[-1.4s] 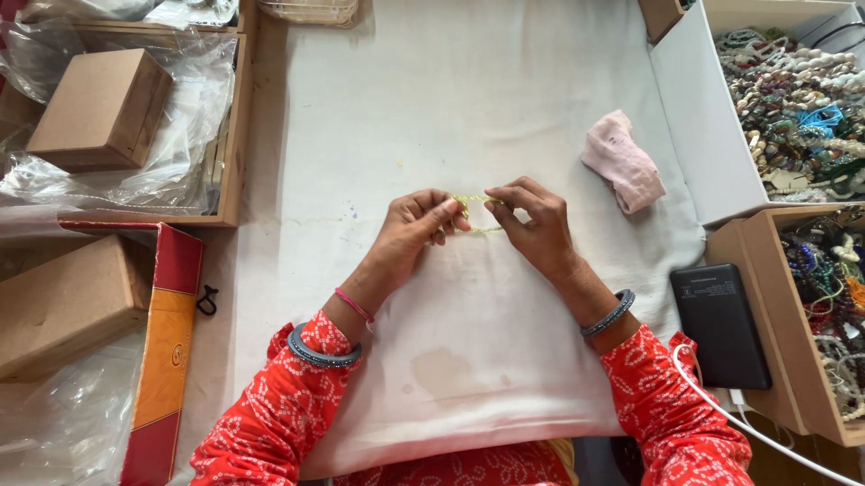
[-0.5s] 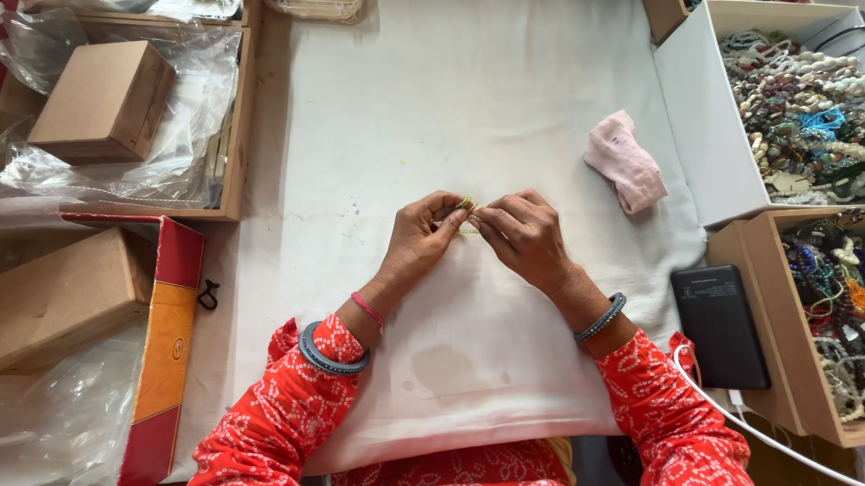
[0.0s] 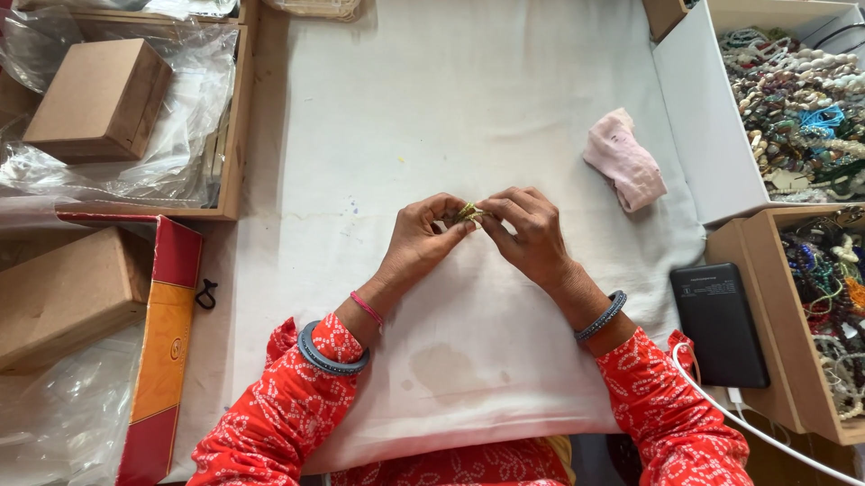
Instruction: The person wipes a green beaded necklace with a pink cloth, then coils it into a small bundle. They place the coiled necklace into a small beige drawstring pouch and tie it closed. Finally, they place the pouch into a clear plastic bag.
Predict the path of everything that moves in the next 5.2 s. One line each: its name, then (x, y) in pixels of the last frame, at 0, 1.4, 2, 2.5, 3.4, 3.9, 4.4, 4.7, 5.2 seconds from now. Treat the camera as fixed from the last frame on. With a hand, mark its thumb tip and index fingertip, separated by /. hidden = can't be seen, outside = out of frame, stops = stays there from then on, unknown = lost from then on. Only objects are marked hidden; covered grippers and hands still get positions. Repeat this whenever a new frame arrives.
green beaded necklace: (469, 212) (473, 217) (473, 209) (473, 187) (473, 209) (469, 207) (465, 196) (470, 202) (465, 213)
left hand: (472, 223)/(469, 214) (470, 224)/(473, 200) (469, 214)/(477, 188) (447, 188)/(469, 158) (479, 229)/(479, 178) (467, 212)/(467, 178) (453, 198)/(460, 166) (462, 206)/(467, 175) (481, 225)/(479, 185)
right hand: (477, 214)/(481, 207) (478, 219)/(480, 207) (483, 214)/(478, 187) (468, 226)/(465, 210) (483, 213)/(480, 200) stops

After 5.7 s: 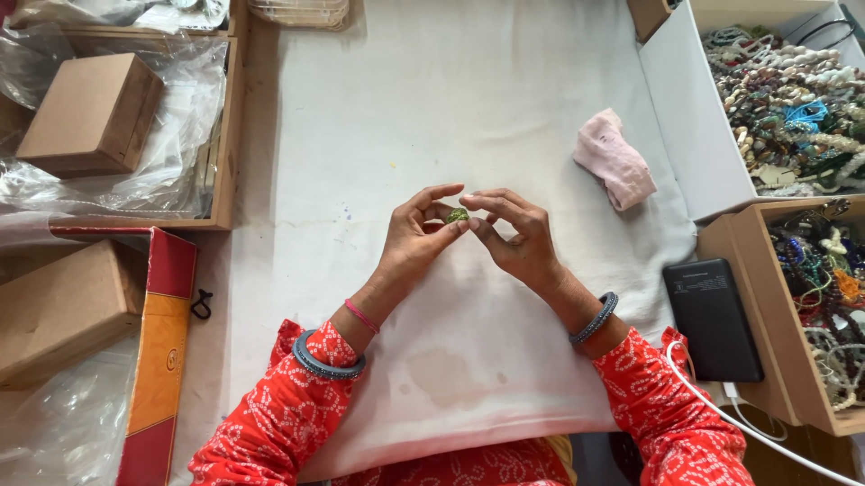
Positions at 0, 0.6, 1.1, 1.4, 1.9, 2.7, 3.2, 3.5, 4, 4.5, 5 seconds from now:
green beaded necklace: (458, 216) (463, 220) (467, 226) (468, 221) (491, 218) (500, 214) (513, 226) stops
left hand: (467, 221)/(464, 189) (463, 225)/(462, 188) (465, 234)/(465, 198) (461, 230)/(460, 199) (459, 228)/(459, 204) (470, 240)/(475, 227) (451, 318)/(454, 294) (363, 369)/(356, 327) unknown
right hand: (470, 218)/(464, 199) (469, 235)/(463, 197) (476, 231)/(466, 203) (483, 224)/(471, 205) (501, 206)/(502, 190) (504, 213)/(502, 183) (521, 153)/(519, 154) (522, 163)/(520, 159) (515, 162)/(513, 157) stops

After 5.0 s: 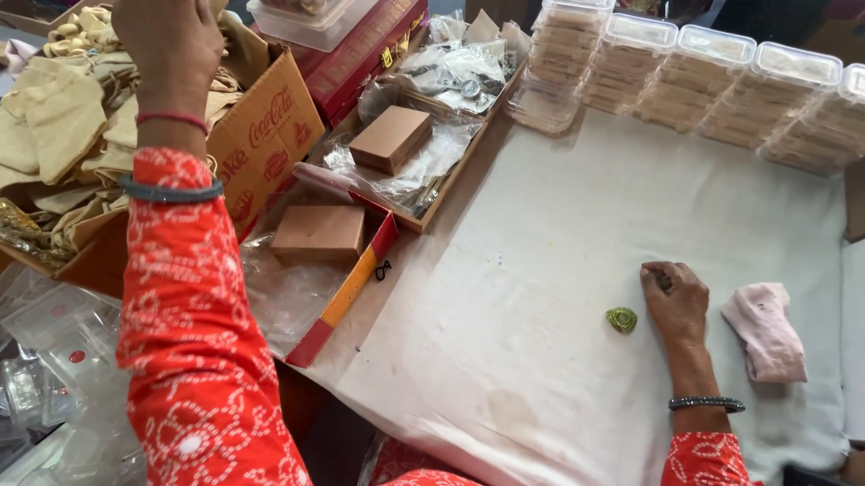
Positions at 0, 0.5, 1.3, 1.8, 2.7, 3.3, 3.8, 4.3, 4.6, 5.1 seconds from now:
green beaded necklace: (622, 320) (622, 320) (622, 320) (622, 320) (622, 320) (629, 314) (626, 321) (641, 314) (612, 308) (582, 291)
beige drawstring pouch: hidden (514, 182) (515, 242) (570, 266) (571, 288) stops
left hand: (204, 1)/outside (467, 160)/(477, 156) (532, 259)/(522, 259) (573, 275)/(568, 274) (565, 330)/(592, 257) (570, 322)/(585, 253) (579, 317)/(589, 249) (582, 321)/(592, 247) (585, 321)/(591, 243) (591, 323)/(593, 244)
right hand: (645, 271)/(645, 267) (652, 272)/(654, 266) (651, 274)/(654, 267) (576, 306)/(576, 285) (577, 312)/(576, 302) (638, 306)/(645, 300) (628, 316)/(641, 311) (642, 309)/(651, 309) (625, 299)/(627, 290) (585, 283)/(589, 274)

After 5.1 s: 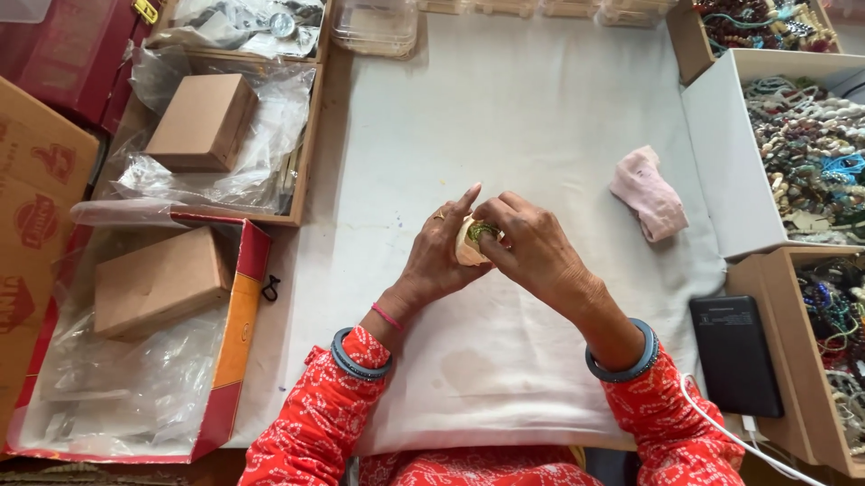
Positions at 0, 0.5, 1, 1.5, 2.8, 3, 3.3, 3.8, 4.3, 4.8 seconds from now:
beige drawstring pouch: (470, 242) (473, 237) (494, 248) (484, 242) (530, 186) (512, 188) stops
left hand: (499, 263)/(477, 183) (500, 254)/(469, 178) (502, 281)/(484, 194) (476, 233)/(464, 245) (419, 338)/(420, 302) (297, 400)/(283, 357) (21, 481)/outside (140, 384)/(108, 348) (115, 360)/(96, 351) (96, 355)/(93, 350)
right hand: (481, 231)/(482, 220) (495, 233)/(499, 228) (511, 234)/(508, 233) (507, 233)/(514, 238) (477, 211)/(479, 175) (477, 210)/(479, 177) (477, 212)/(478, 182) stops

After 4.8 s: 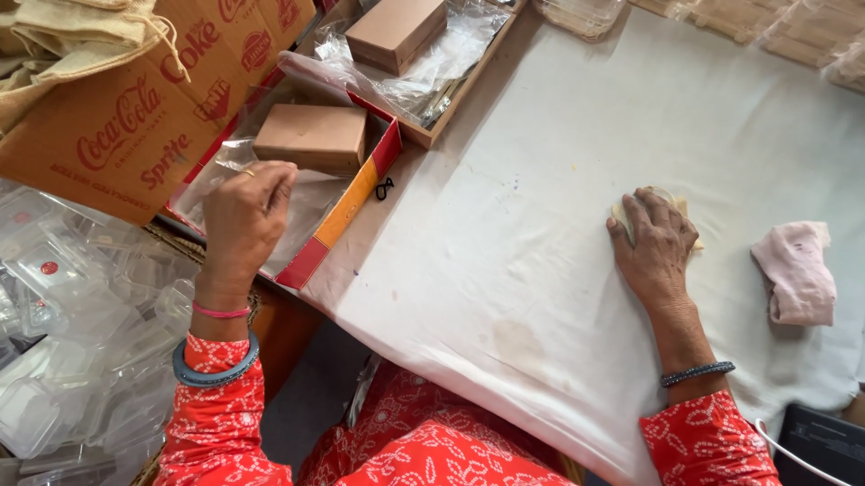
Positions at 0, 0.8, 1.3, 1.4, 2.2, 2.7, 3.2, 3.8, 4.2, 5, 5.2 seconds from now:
large clear plastic bag: (277, 196) (469, 146) outside outside outside (412, 40) (384, 27) hidden hidden hidden hidden
brown rectangular block: (396, 30) (396, 30) (396, 30) (396, 30) (396, 37) outside (427, 17) (428, 33) stops
left hand: (298, 179)/(297, 175) (401, 115)/(415, 109) outside outside outside (380, 51)/(380, 49) (403, 57)/(388, 54) (317, 176)/(302, 165) (318, 203)/(317, 177) (325, 202)/(321, 189) (318, 190)/(301, 193)
right hand: (613, 225)/(626, 200) (614, 225)/(629, 203) (614, 224)/(627, 202) (612, 222)/(626, 199) (398, 77)/(420, 2) outside (417, 39)/outside (584, 156)/(599, 138) (628, 204)/(636, 194) stops

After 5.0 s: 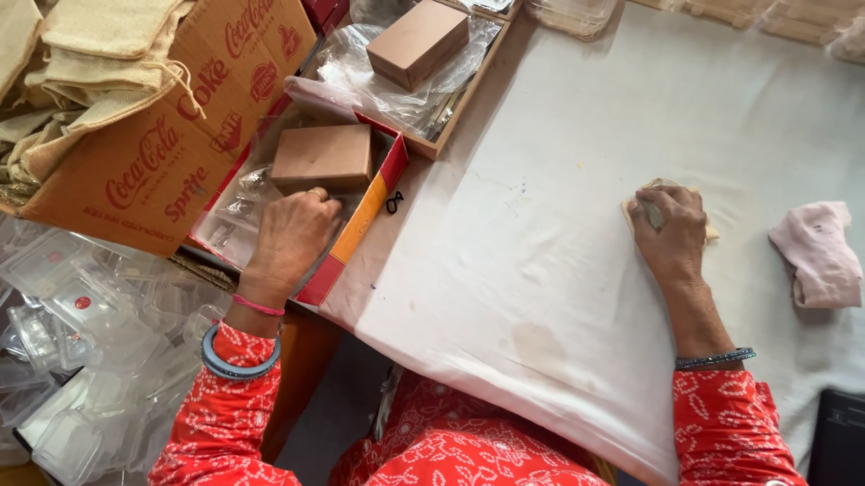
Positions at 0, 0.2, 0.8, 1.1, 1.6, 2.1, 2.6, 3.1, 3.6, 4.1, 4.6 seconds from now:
beige drawstring pouch: (668, 216) (668, 216) (668, 216) (668, 216) (668, 216) (668, 216) (668, 216) (668, 210) (624, 214) (598, 224) (598, 221)
small clear plastic bag: (322, 209) (319, 218) (458, 159) (604, 178) (608, 230) (602, 232) (599, 236) (574, 212) (481, 187) stops
left hand: (336, 221)/(331, 210) (328, 211)/(312, 215) (434, 148)/(446, 160) (572, 157)/(581, 166) (618, 266)/(633, 195) (612, 260)/(620, 193) (612, 261)/(620, 195) (589, 237)/(590, 177) (605, 218)/(584, 195) (588, 226)/(578, 232) (586, 220)/(570, 221)
right hand: (633, 203)/(639, 196) (634, 204)/(639, 197) (616, 209)/(622, 196) (624, 206)/(606, 206) (622, 234)/(621, 229) (630, 231)/(616, 231) (613, 235)/(607, 236) (672, 221)/(701, 201) (648, 229)/(659, 220) (620, 235)/(620, 222) (624, 232)/(625, 222)

